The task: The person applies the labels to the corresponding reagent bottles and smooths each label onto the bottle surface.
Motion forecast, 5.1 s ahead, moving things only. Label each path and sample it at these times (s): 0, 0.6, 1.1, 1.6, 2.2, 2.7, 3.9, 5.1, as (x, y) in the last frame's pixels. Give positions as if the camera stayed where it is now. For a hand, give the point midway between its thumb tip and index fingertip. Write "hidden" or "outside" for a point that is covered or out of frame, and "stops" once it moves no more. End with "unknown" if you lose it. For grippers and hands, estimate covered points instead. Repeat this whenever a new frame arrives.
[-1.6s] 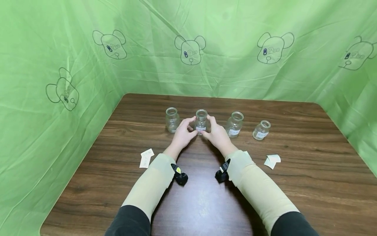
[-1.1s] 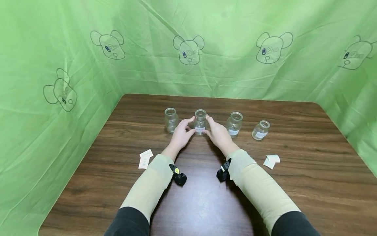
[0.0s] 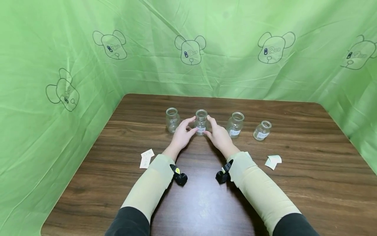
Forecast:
white adhesive label: (145, 163) (145, 163) (145, 163) (145, 163) (145, 163) (145, 163) (146, 156) (153, 144)
left hand: (196, 123) (193, 124) (188, 126) (172, 130) (159, 135) (153, 144) (147, 150) (152, 139)
right hand: (205, 124) (207, 124) (210, 126) (215, 131) (225, 139) (234, 141) (243, 143) (242, 143)

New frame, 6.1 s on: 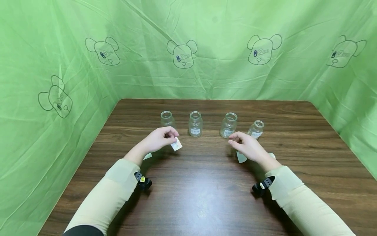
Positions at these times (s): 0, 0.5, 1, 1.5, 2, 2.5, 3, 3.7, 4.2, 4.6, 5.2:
white adhesive label: (176, 144) (193, 142) (209, 143) (215, 143) (216, 144) (218, 144) (218, 145) (226, 142) (234, 140) stops
pale label backing paper: hidden hidden hidden hidden hidden hidden hidden (218, 144) (221, 146) (227, 153) (229, 153)
left hand: (175, 139) (190, 139) (205, 141) (214, 141) (216, 142) (218, 143) (217, 144) (210, 145) (216, 149) (221, 156) (223, 156)
right hand: (229, 141) (224, 140) (218, 145) (216, 143) (217, 142) (219, 143) (219, 144) (234, 143) (242, 141) stops

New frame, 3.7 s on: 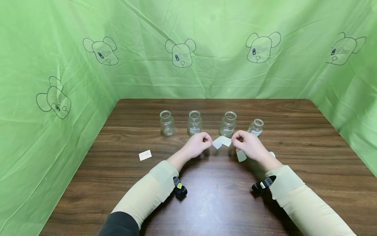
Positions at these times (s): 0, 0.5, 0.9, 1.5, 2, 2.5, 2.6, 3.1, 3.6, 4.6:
white adhesive label: (226, 141) (233, 139) (235, 138) (235, 138) (230, 138) (220, 137) (217, 136) (207, 137) (200, 136) (183, 136)
pale label backing paper: (217, 143) (220, 145) (225, 152) (226, 151) (218, 152) stops
left hand: (210, 144) (215, 148) (221, 155) (222, 155) (212, 148) (212, 140) (212, 140) (208, 139) (198, 137) (179, 135)
right hand: (233, 142) (241, 140) (243, 139) (243, 139) (238, 139) (227, 137) (224, 137) (210, 137) (205, 140) (214, 145)

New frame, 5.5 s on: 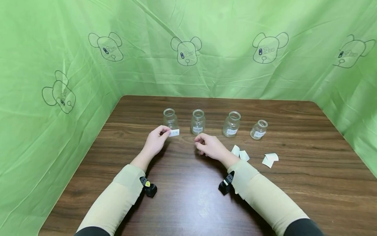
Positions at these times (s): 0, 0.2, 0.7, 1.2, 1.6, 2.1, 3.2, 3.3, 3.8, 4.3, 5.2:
left hand: (168, 131) (167, 131) (164, 131) (164, 131) (165, 131) (165, 130) (163, 126) (163, 126) (162, 120) stops
right hand: (194, 144) (190, 140) (183, 138) (177, 135) (174, 135) (175, 133) (174, 129) (174, 129) (173, 121) stops

